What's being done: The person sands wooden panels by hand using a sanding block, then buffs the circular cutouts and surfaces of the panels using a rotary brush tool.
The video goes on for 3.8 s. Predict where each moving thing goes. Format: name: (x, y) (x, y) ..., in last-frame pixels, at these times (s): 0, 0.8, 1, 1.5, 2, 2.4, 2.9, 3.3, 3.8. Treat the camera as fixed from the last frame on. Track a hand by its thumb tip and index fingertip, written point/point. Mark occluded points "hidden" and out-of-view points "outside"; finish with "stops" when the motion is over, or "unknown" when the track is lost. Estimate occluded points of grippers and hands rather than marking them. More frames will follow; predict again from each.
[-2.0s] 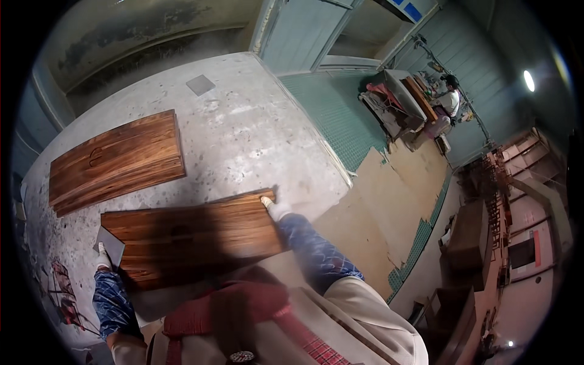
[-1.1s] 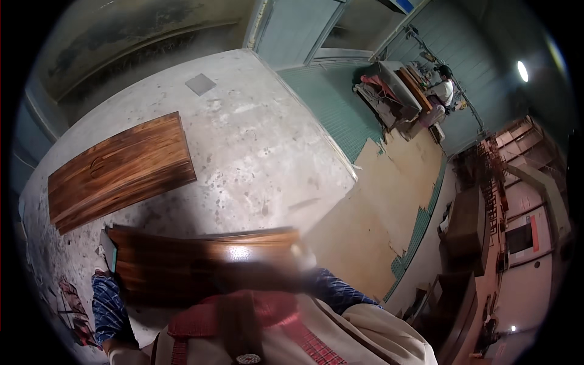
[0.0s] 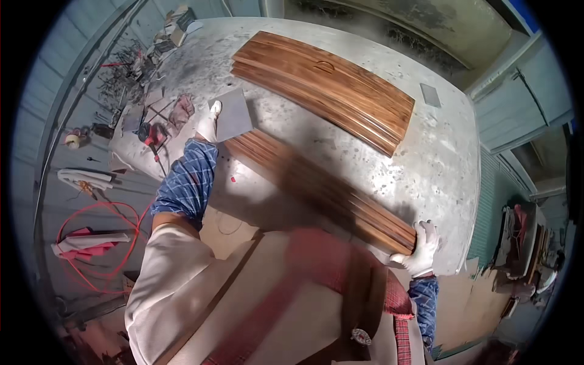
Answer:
grey-green sanding block: (232, 114) (296, 161) (241, 122) (245, 129) (246, 70) (250, 23) (247, 40) (211, 103) (238, 178)
bundle of wooden panels: (321, 190) (323, 179) (329, 182) (321, 190) (326, 156) (330, 75) (331, 81) (324, 74) (324, 74)
wooden panel with circular cutout: hidden hidden hidden hidden (329, 172) (331, 71) (333, 72) (320, 133) (340, 207)
left hand: (218, 99)/(229, 101) (300, 174)/(308, 159) (246, 125)/(246, 115) (244, 133)/(251, 133) (243, 114)/(243, 111) (257, 26)/(251, 29) (251, 43)/(242, 44) (219, 103)/(219, 103) (233, 179)/(230, 171)
right hand: (394, 256)/(424, 226) (397, 251)/(417, 223) (396, 253)/(417, 223) (438, 250)/(423, 233) (457, 201)/(437, 192) (435, 108)/(430, 110) (429, 126)/(438, 129) (432, 172)/(429, 175) (435, 210)/(437, 208)

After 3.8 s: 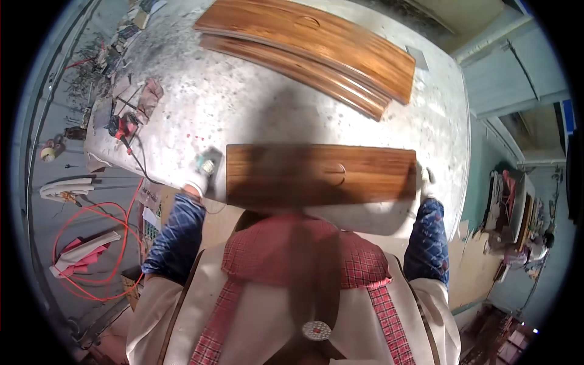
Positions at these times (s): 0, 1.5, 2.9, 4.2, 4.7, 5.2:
grey-green sanding block: (210, 162) (166, 109) stops
left hand: (206, 164)/(201, 156) (275, 284)/(267, 285) (351, 267)/(349, 264) (346, 258)/(346, 253) (341, 253)/(339, 250) (329, 177)/(326, 171)
right hand: (422, 170)/(422, 167) (269, 168)/(256, 150) (267, 135)/(257, 115) (310, 170)/(314, 143) (327, 162)/(332, 136) (389, 237)/(383, 207)

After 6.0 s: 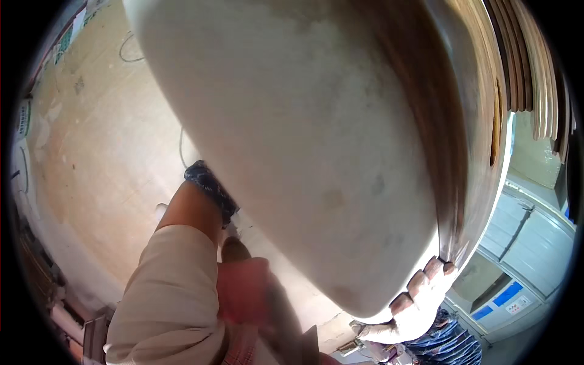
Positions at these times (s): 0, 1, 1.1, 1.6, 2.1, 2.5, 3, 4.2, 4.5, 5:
orange drill with rotary brush: hidden (245, 251) (229, 291) hidden hidden hidden outside outside hidden hidden
left hand: (299, 141)/(297, 128) (217, 292)/(208, 277) (215, 328)/(204, 316) outside unknown
right hand: (406, 278)/(424, 276) (381, 298)/(409, 261) (377, 294)/(405, 244) unknown

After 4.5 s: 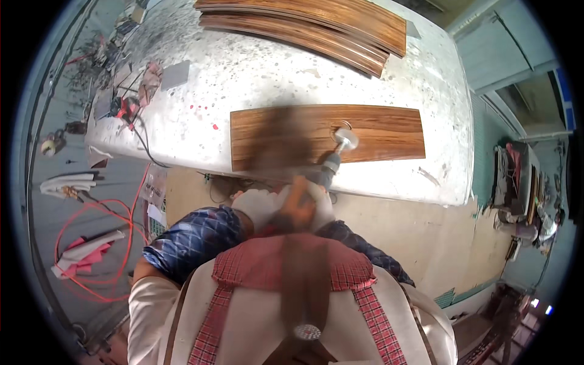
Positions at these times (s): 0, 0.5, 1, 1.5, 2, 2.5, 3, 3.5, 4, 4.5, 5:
wooden panel with circular cutout: (330, 134) (330, 134) (330, 134) (351, 140) (395, 149) stops
orange drill with rotary brush: (303, 198) (317, 188) (313, 198) (360, 220) (349, 173) (352, 156) (341, 165) (349, 173) (355, 188) (363, 192) (335, 205)
left hand: (271, 216)/(283, 188) (290, 210)/(298, 178) (288, 228)/(298, 196) (273, 160)/(246, 142) (313, 192)/(334, 161) (323, 152)/(347, 138) (306, 160)/(332, 143) (311, 181)/(337, 159) (317, 205)/(340, 176) (333, 207)/(352, 177) (301, 219)/(317, 190)
right hand: (303, 188)/(300, 185) (320, 173)/(320, 169) (323, 193)/(318, 186) (371, 216)/(361, 204) (353, 167)/(356, 160) (364, 148)/(361, 143) (355, 151)/(350, 145) (360, 165)/(352, 162) (361, 180)/(362, 174) (364, 185)/(364, 177) (338, 194)/(336, 187)

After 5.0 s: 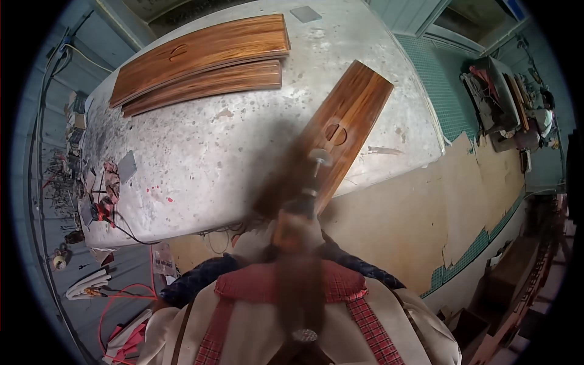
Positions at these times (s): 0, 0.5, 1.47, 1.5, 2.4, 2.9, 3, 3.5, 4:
wooden panel with circular cutout: (192, 49) (192, 49) (192, 49) (192, 49) (239, 161) (246, 167) stops
orange drill with rotary brush: (295, 224) (202, 226) (217, 206) (217, 209) (187, 268) (255, 240) (261, 243) (278, 240) (289, 235)
left hand: (271, 247)/(272, 216) (193, 231)/(217, 211) (218, 217)/(226, 194) (218, 219)/(224, 196) (189, 277)/(187, 252) (258, 271)/(238, 231) (266, 275)/(242, 238) (285, 269)/(263, 241) (290, 264)/(277, 244)
right hand: (289, 214)/(287, 207) (237, 219)/(231, 196) (337, 126)/(329, 106) (313, 114)/(303, 95) (257, 181)/(239, 165) (252, 232)/(251, 217) (260, 230)/(259, 219) (270, 239)/(269, 225) (282, 231)/(279, 225)

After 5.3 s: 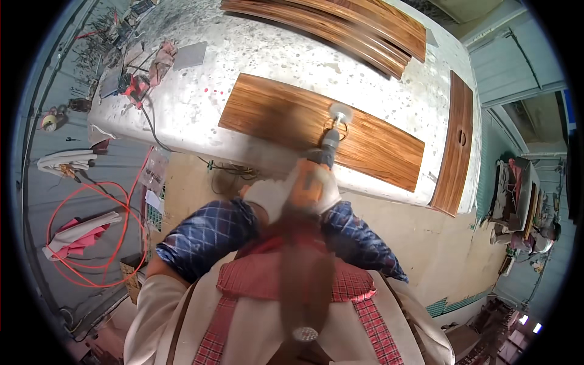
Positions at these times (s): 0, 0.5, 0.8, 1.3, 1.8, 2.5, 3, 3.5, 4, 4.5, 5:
wooden panel with circular cutout: (326, 126) (326, 126) (326, 126) (326, 126) (326, 126) (316, 126) (334, 131) (356, 134) stops
orange drill with rotary brush: (310, 180) (297, 194) (318, 198) (303, 201) (284, 192) (204, 216) (220, 213) (304, 172) (298, 168) (300, 182) (339, 180)
left hand: (282, 207)/(291, 172) (275, 221)/(277, 184) (289, 224)/(295, 190) (289, 234)/(291, 192) (286, 238)/(282, 178) (194, 229)/(221, 218) (214, 228)/(227, 201) (292, 215)/(290, 154) (259, 186)/(283, 153) (259, 196)/(285, 165) (307, 206)/(323, 169)
right hand: (312, 172)/(303, 166) (298, 184)/(301, 182) (318, 192)/(321, 183) (309, 191)/(307, 190) (287, 193)/(297, 162) (291, 159)/(301, 119) (346, 163)/(336, 133) (315, 167)/(308, 155) (312, 161)/(301, 154) (316, 174)/(302, 165) (353, 168)/(340, 163)

